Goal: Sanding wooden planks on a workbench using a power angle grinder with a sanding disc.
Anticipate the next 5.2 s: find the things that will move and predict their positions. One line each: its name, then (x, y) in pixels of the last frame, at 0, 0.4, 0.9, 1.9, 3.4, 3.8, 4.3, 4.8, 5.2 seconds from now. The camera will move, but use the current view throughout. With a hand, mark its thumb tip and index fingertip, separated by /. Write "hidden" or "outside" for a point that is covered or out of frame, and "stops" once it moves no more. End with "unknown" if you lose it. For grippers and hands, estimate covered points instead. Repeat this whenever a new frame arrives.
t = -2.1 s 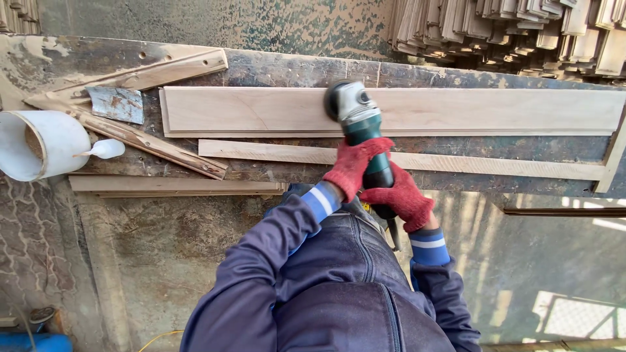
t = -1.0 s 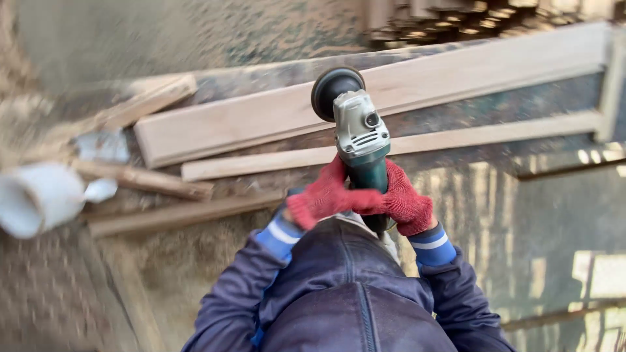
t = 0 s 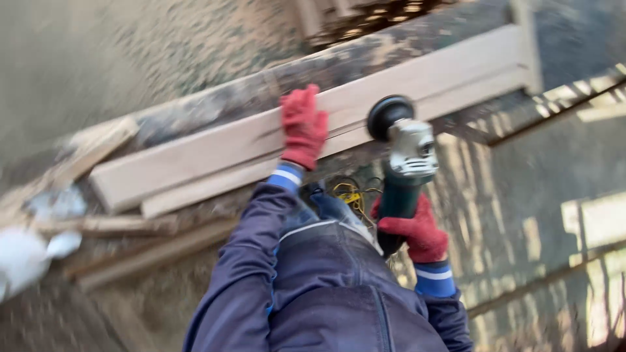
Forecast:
teal angle grinder with sanding disc: (404, 176) (309, 171) (320, 159) (328, 161) (247, 193) (176, 218) (222, 180) (183, 209) (148, 227)
wide pale grooved wooden plank: (321, 119) (217, 171) stops
left hand: (325, 116)/(317, 92) (331, 166)/(322, 155) (338, 154)/(330, 147) (346, 160)/(336, 150) (265, 193)/(265, 184) (186, 211)/(188, 200) (236, 169)/(231, 159) (188, 193)/(193, 183) (166, 208)/(171, 199)
right hand: (375, 230)/(386, 194) (304, 221)/(312, 192) (311, 209)/(319, 182) (316, 210)/(326, 184) (264, 236)/(264, 210) (201, 256)/(199, 229) (237, 235)/(237, 208) (185, 257)/(189, 230) (134, 279)/(146, 247)

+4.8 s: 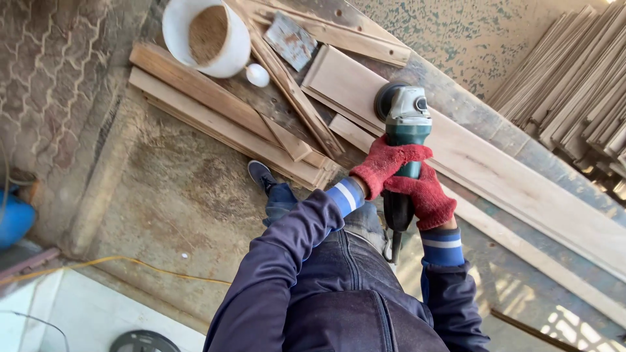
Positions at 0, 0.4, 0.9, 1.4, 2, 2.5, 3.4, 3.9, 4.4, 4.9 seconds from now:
teal angle grinder with sanding disc: (405, 149) (352, 125) (389, 144) (411, 154) (397, 150) (398, 157) (419, 160) (353, 114) (405, 140) (336, 103)
left hand: (425, 145)/(413, 137) (376, 128)/(366, 122) (405, 150)/(399, 142) (428, 160)/(420, 150) (413, 158)/(405, 148) (414, 169)/(410, 161) (436, 169)/(429, 157) (371, 120)/(370, 116) (422, 148)/(415, 138) (358, 105)/(350, 101)
right hand: (379, 182)/(389, 165) (325, 151)/(342, 137) (354, 170)/(370, 158) (374, 169)/(390, 162) (362, 175)/(377, 164) (365, 182)/(381, 170) (386, 179)/(402, 172) (328, 144)/(343, 132) (370, 158)/(384, 151) (311, 133)/(326, 120)

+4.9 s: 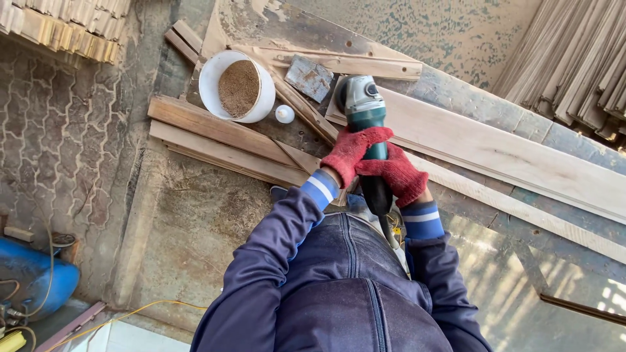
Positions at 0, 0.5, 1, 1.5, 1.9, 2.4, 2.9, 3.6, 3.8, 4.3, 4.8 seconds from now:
teal angle grinder with sanding disc: (367, 132) (453, 161) (365, 132) (453, 171) (418, 166) (425, 169) (424, 173) (417, 170) (431, 173) (417, 147) (439, 152)
left hand: (387, 130)/(374, 124) (469, 165)/(458, 153) (385, 130)/(372, 125) (466, 173)/(457, 163) (435, 169)/(425, 157) (441, 176)/(431, 163) (440, 193)/(435, 178) (433, 195)/(432, 178) (447, 179)/(439, 165) (434, 151)/(422, 140) (455, 154)/(444, 141)
right hand: (353, 169)/(361, 152) (424, 183)/(434, 172) (348, 172)/(358, 158) (425, 193)/(434, 182) (395, 198)/(405, 183) (400, 199)/(410, 185) (398, 202)/(409, 189) (394, 204)/(404, 189) (406, 202)/(417, 188) (391, 177)/(400, 166) (416, 178)/(423, 168)

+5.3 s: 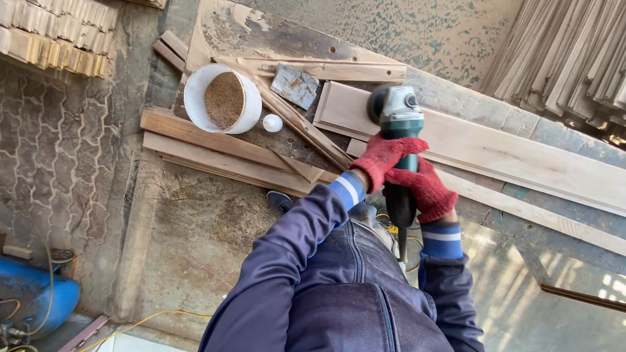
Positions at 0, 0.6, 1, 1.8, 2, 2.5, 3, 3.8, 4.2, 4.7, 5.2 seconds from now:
teal angle grinder with sanding disc: (400, 144) (439, 163) (373, 148) (451, 187) (452, 193) (441, 179) (455, 192) (418, 183) (453, 197) (381, 175) (458, 203)
left hand: (417, 142)/(406, 133) (458, 167)/(447, 153) (392, 144)/(383, 137) (468, 192)/(457, 175) (462, 186)/(455, 179) (454, 183)/(434, 171) (462, 194)/(444, 179) (437, 185)/(413, 173) (468, 199)/(449, 185) (402, 174)/(382, 166) (472, 206)/(457, 190)
right hand: (382, 178)/(390, 163) (413, 187)/(421, 175) (353, 184)/(362, 168) (428, 211)/(437, 202) (426, 217)/(436, 204) (434, 214)/(440, 197) (447, 230)/(453, 212) (413, 220)/(419, 201) (437, 226)/(444, 213) (378, 213)/(384, 191) (436, 231)/(441, 219)

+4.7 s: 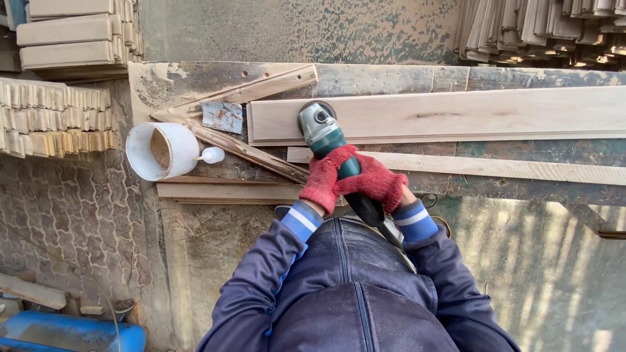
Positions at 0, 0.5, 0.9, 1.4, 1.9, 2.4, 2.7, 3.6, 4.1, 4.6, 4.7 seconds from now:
teal angle grinder with sanding disc: (334, 154) (420, 157) (328, 157) (452, 176) (418, 235) (424, 188) (460, 145) (398, 135) (461, 142) (434, 150) (447, 152)
left hand: (356, 146)/(343, 144) (437, 156)/(425, 144) (345, 165)/(344, 157) (470, 181)/(454, 165) (447, 245)/(434, 227) (459, 190)/(440, 178) (493, 151)/(471, 133) (431, 132)/(405, 126) (485, 150)/(468, 136) (467, 154)/(441, 140) (476, 159)/(450, 143)
right hand: (330, 190)/(338, 168) (396, 192)/(404, 179) (328, 194)/(334, 167) (428, 210)/(439, 194) (401, 280)/(413, 255) (418, 242)/(427, 214) (440, 198)/(450, 179) (402, 185)/(405, 161) (442, 191)/(450, 174) (423, 201)/(430, 178) (430, 203)/(436, 181)

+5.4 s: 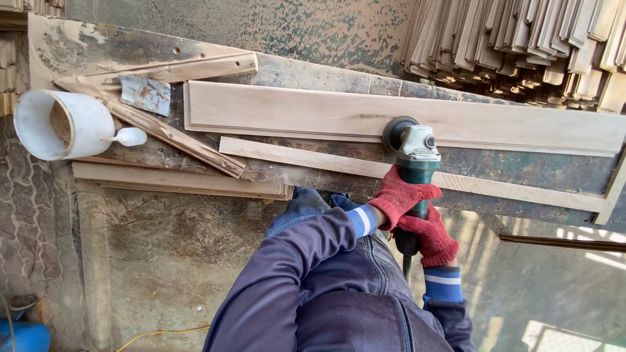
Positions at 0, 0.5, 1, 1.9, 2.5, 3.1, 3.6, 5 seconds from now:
teal angle grinder with sanding disc: (415, 177) (349, 161) (424, 144) (369, 156) (484, 211) (482, 197) (422, 166) (440, 194)
wide pale grooved wooden plank: (403, 119) (403, 119) (403, 119) (403, 119) (411, 102) (438, 126) (419, 128) (402, 110)
left hand: (439, 188)/(418, 167) (382, 168)/(359, 157) (449, 151)/(427, 134) (398, 169)/(383, 158) (425, 92)/(421, 79) (426, 128)/(432, 110) (442, 179)/(432, 169) (365, 86)/(356, 79)
right hand: (390, 223)/(401, 204) (347, 213)/(355, 183) (401, 187)/(410, 169) (367, 204)/(372, 176) (452, 243)/(465, 218) (437, 228)/(454, 207) (397, 200)/(412, 185) (408, 227)/(424, 205)

